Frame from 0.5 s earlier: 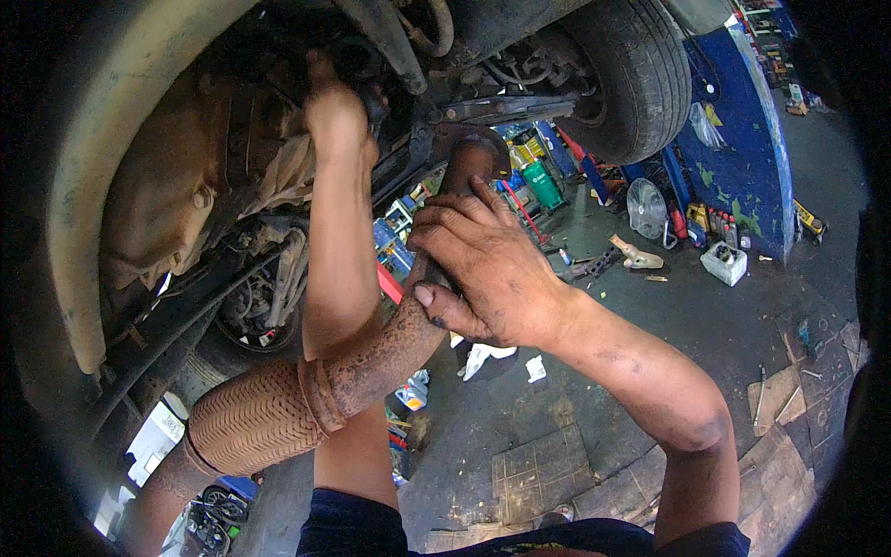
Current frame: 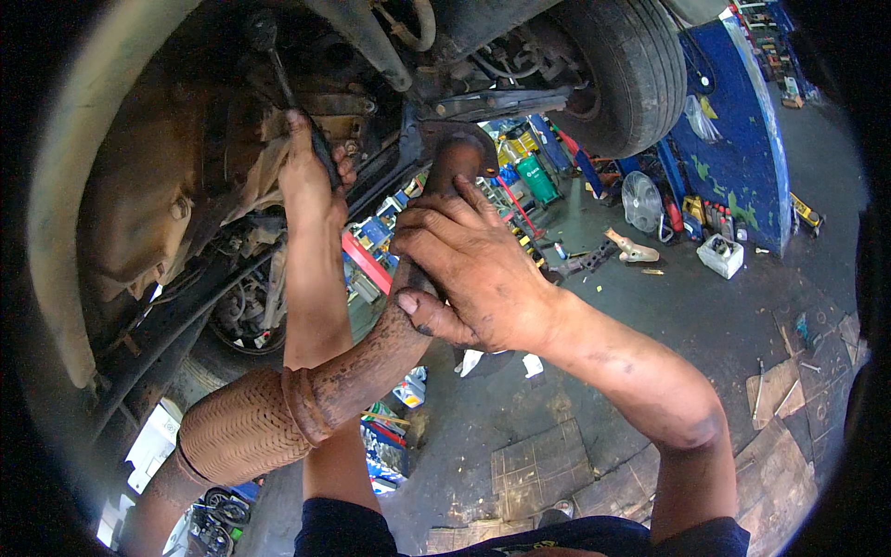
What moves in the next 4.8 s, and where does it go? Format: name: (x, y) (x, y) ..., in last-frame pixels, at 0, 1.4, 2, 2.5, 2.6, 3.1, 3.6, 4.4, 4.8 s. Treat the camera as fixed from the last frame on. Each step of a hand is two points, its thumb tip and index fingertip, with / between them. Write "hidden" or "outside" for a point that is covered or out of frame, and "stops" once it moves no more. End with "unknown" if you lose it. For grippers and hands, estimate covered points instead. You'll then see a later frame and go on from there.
ratchet wrench with black grip: (292, 100) (291, 95) (327, 71) (287, 95) (289, 96) (304, 89) (291, 95) (318, 76) (284, 93)
left hand: (291, 112)/(325, 133) (286, 99)/(325, 113) (312, 60)/(362, 48) (284, 96)/(326, 110) (286, 95)/(328, 111) (300, 93)/(349, 108) (293, 98)/(337, 114) (298, 62)/(357, 58) (280, 90)/(327, 98)

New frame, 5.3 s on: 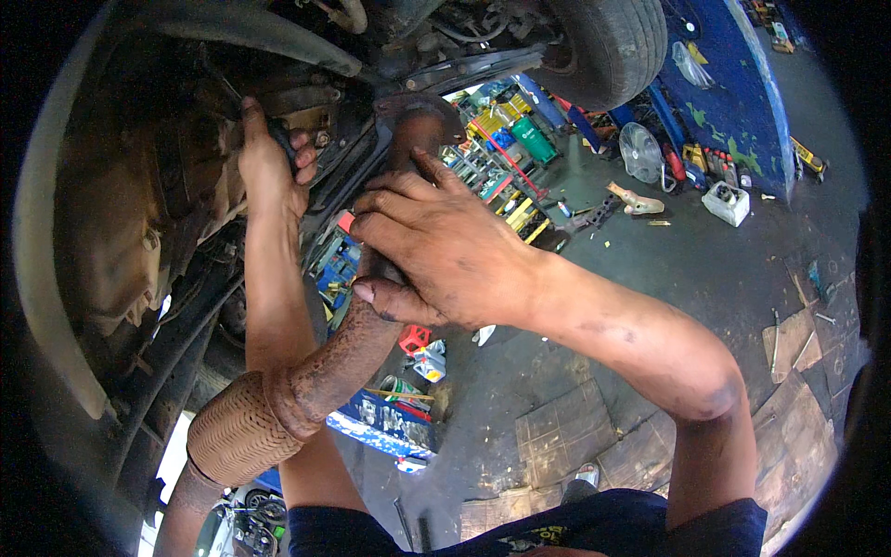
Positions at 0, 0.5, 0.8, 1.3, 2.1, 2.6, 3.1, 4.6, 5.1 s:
ratchet wrench with black grip: (246, 104) (275, 99) (295, 137) (316, 187) (440, 339) (548, 375) (662, 427) (780, 441) (753, 425)
short chrome socket extension: hidden hidden hidden hidden hidden hidden (680, 387) (733, 400) (768, 368)
left hand: (247, 101)/(287, 112) (289, 101)/(339, 115) (317, 149)/(349, 166) (337, 202)/(360, 196) (460, 352)/(471, 355) (557, 400)/(553, 400) (653, 455)/(652, 434) (740, 403)/(730, 405) (764, 360)/(766, 360)
right hand: (364, 299)/(364, 232) (372, 293)/(366, 233) (369, 295)/(366, 234) (366, 289)/(363, 228) (346, 247)/(336, 201) (558, 334)/(570, 286) (673, 402)/(673, 404) (787, 424)/(778, 424) (758, 419)/(749, 421)

